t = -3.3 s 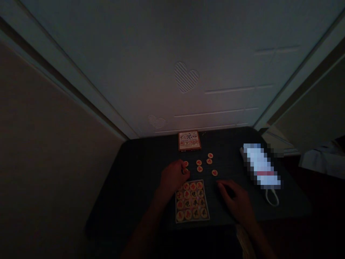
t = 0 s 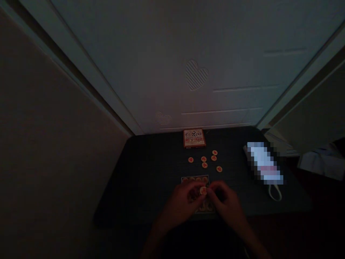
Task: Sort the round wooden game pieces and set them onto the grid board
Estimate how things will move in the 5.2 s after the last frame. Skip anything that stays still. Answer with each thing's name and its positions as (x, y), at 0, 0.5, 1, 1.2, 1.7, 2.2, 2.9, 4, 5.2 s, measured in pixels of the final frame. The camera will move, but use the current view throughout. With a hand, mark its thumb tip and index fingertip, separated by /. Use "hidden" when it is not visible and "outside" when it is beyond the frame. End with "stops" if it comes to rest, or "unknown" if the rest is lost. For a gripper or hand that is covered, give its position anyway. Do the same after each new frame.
round wooden game piece: (203, 191) (203, 190) hidden hidden hidden hidden hidden (201, 206) (201, 206)
round wooden game piece: (219, 169) (219, 169) (219, 169) (219, 169) (219, 169) (219, 169) (219, 169) (219, 169) (220, 154)
left hand: (206, 193)/(208, 187) (205, 192)/(205, 190) (204, 203)/(210, 201) (205, 204)/(209, 204) (207, 207)/(210, 207) (203, 206)/(207, 205) (201, 205)/(207, 204) (192, 162)/(192, 157) (190, 162)/(192, 158)
right hand: (208, 190)/(207, 191) (214, 187)/(212, 187) (215, 187)/(213, 187) (216, 187)/(213, 187) (215, 187)/(212, 187) (215, 188)/(212, 188) (215, 187)/(212, 187) (215, 187)/(211, 187) (220, 155)/(219, 151)

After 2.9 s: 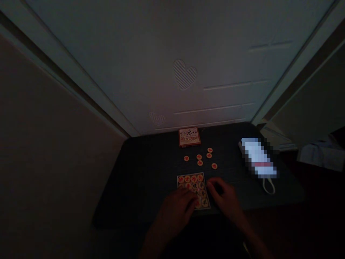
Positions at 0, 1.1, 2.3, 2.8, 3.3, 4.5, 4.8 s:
round wooden game piece: (187, 158) (186, 158) (186, 157) (192, 153) stops
round wooden game piece: (215, 166) (215, 166) (215, 151) (211, 150) (202, 151) stops
round wooden game piece: (210, 150) (210, 150) (210, 150) (206, 151) (197, 152) stops
round wooden game piece: (209, 155) (209, 155) (209, 155) (209, 155) (209, 155) (214, 183) (213, 187)
left hand: (195, 202)/(201, 201) (187, 161)/(188, 156) (186, 161)/(187, 157) (192, 155)/(194, 152) (190, 156)/(192, 152) (189, 154)/(191, 153) (189, 154)/(191, 153)
right hand: (209, 184)/(207, 184) (209, 184)/(207, 185) (215, 153)/(214, 149) (212, 153)/(210, 148) (203, 150)/(202, 147) (213, 185)/(209, 177) (211, 189)/(207, 183)

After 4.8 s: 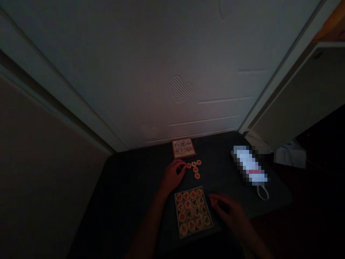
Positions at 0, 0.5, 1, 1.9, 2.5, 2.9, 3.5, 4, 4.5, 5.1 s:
round wooden game piece: (214, 201) (210, 200) (202, 203) stops
round wooden game piece: (197, 176) (197, 176) (197, 176) (197, 176) (197, 176) (197, 176) (198, 176) (202, 172) (186, 163) (186, 164)
right hand: (213, 204)/(208, 198) (210, 201)/(205, 197) (202, 205)/(201, 205) (202, 206)/(201, 201) (208, 192)/(205, 189) (196, 170)/(197, 170) (200, 178)/(199, 177) (202, 175)/(201, 170) (187, 167)/(183, 161) (190, 167)/(188, 163)

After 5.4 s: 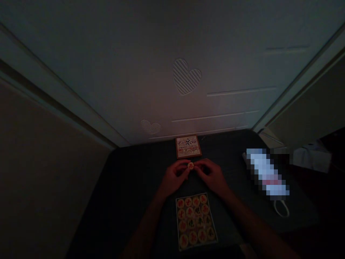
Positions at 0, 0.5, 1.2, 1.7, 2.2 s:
round wooden game piece: (191, 166) (189, 167) (187, 165) (205, 214) hidden
left hand: (191, 170)/(191, 162) (191, 170)/(189, 165) (188, 168)/(185, 164) (207, 221)/(208, 217) (209, 229)/(214, 228)
right hand: (196, 169)/(194, 166) (195, 169)/(193, 168) (218, 190)/(215, 187) stops

